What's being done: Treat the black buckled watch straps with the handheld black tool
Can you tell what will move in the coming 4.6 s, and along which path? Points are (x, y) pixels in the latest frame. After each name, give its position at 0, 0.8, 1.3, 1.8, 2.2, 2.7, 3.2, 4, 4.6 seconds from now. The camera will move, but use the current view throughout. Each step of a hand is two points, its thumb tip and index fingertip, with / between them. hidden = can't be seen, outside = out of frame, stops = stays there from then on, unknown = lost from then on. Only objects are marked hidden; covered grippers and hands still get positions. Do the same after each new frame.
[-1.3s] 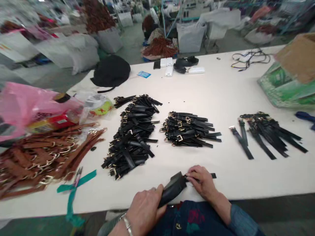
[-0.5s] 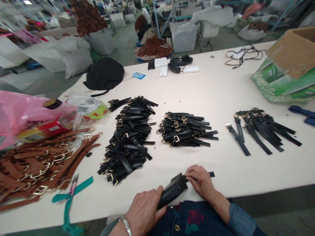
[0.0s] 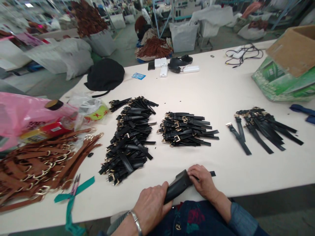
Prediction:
black handheld electric trimmer: (177, 186) (166, 190) (171, 185) (167, 186) (165, 182) (175, 186) (184, 182) (182, 183) (176, 186)
left hand: (169, 202)/(167, 192) (159, 205)/(158, 195) (164, 200)/(162, 194) (160, 199)/(158, 194) (159, 195)/(156, 191) (168, 199)/(167, 189) (178, 195)/(175, 185) (176, 194)/(173, 184) (170, 199)/(166, 191)
right hand: (190, 176)/(188, 178) (189, 177)/(187, 177) (190, 177)/(188, 177) (185, 177)/(188, 178) (193, 178)/(186, 173) (198, 180)/(194, 173) (200, 180)/(196, 173) stops

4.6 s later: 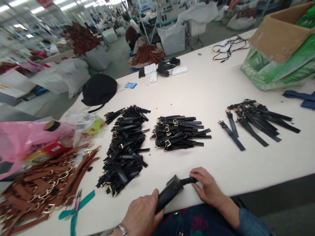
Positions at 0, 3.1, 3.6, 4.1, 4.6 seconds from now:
black handheld electric trimmer: (167, 193) hidden (148, 200) (159, 195) (157, 193)
black strap with gold buckle: hidden (195, 137) (177, 176) (184, 179) (183, 178)
right hand: (195, 184)/(189, 177) (196, 139)/(195, 136) (175, 180)/(171, 177) (181, 182)/(175, 178) (183, 181)/(179, 176)

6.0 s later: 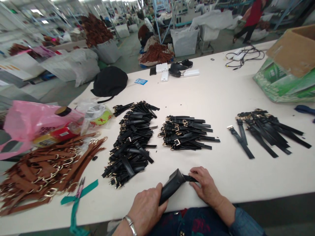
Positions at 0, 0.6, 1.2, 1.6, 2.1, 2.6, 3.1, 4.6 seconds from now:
black handheld electric trimmer: (170, 187) (172, 188) (173, 188) (167, 186) (167, 183) (169, 190) (175, 190) (178, 188)
black strap with gold buckle: (191, 178) (193, 179) (194, 179) (192, 179) (192, 178) (192, 181) (194, 181) (196, 183)
left hand: (164, 200)/(162, 193) (164, 205)/(164, 194) (165, 205)/(165, 195) (163, 199)/(160, 193) (163, 196)/(159, 191) (161, 207)/(160, 197) (167, 203)/(165, 196) (171, 199)/(168, 194)
right hand: (193, 182)/(188, 175) (194, 182)/(189, 176) (194, 183)/(189, 176) (194, 183)/(190, 177) (192, 181)/(190, 178) (192, 182)/(190, 183) (194, 183)/(192, 182) (197, 190)/(192, 181)

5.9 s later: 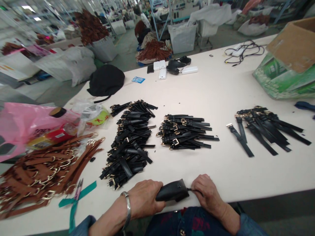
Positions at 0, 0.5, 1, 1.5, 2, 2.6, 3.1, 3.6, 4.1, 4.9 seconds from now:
black handheld electric trimmer: (171, 191) (171, 191) (170, 189) (172, 185) (156, 190) (163, 192) (161, 194) (160, 195) (162, 197) (160, 199)
black strap with gold buckle: (193, 190) (193, 189) (193, 190) (191, 189) (190, 183) (194, 181) (193, 182) (192, 174) (193, 177) (193, 177)
left hand: (162, 203)/(158, 199) (162, 201)/(159, 196) (163, 200)/(160, 197) (167, 197)/(162, 193) (149, 206)/(146, 201) (158, 206)/(155, 201) (156, 209)/(154, 203) (156, 211)/(154, 203) (157, 215)/(156, 206) (156, 215)/(154, 208)
right hand: (195, 189)/(193, 192) (195, 189)/(194, 191) (195, 189)/(195, 192) (194, 190)/(194, 191) (193, 185)/(190, 182) (188, 184)/(183, 178) (182, 181)/(182, 180) (187, 181)/(183, 182) stops

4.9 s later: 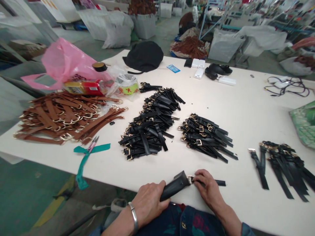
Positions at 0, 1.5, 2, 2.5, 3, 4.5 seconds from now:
black handheld electric trimmer: (173, 186) (175, 186) (179, 185) (178, 181) (189, 186) (177, 178)
black strap with gold buckle: (206, 181) (207, 189) (206, 190) (207, 191) (210, 192) (208, 189)
left hand: (168, 199)/(165, 192) (168, 200)/(166, 190) (173, 198)/(170, 190) (173, 193)/(169, 185) (183, 196)/(179, 188) (171, 188)/(168, 181)
right hand: (197, 182)/(193, 182) (191, 178)/(190, 176) (196, 189)/(196, 180) (198, 188)/(196, 180) (202, 189)/(198, 181) (202, 189)/(200, 181)

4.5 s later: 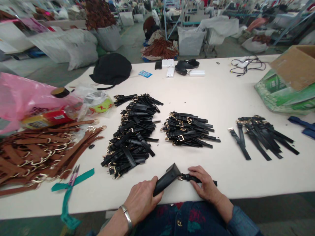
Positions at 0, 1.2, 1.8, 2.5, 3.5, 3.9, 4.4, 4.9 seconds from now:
black handheld electric trimmer: (165, 180) (181, 183) (183, 182) (156, 183) (160, 186) (164, 185) (166, 188) (167, 189)
black strap with gold buckle: (197, 180) (202, 181) (203, 181) (178, 180) (181, 179) (183, 180) stops
left hand: (160, 192)/(157, 187) (175, 196)/(172, 187) (177, 195)/(173, 187) (147, 197)/(146, 188) (151, 201)/(150, 191) (158, 199)/(154, 192) (161, 202)/(158, 195) (162, 204)/(158, 197)
right hand: (193, 181)/(189, 175) (202, 185)/(199, 177) (202, 184)/(200, 177) (183, 183)/(179, 177) (183, 183)/(178, 176) (183, 183)/(179, 177) stops

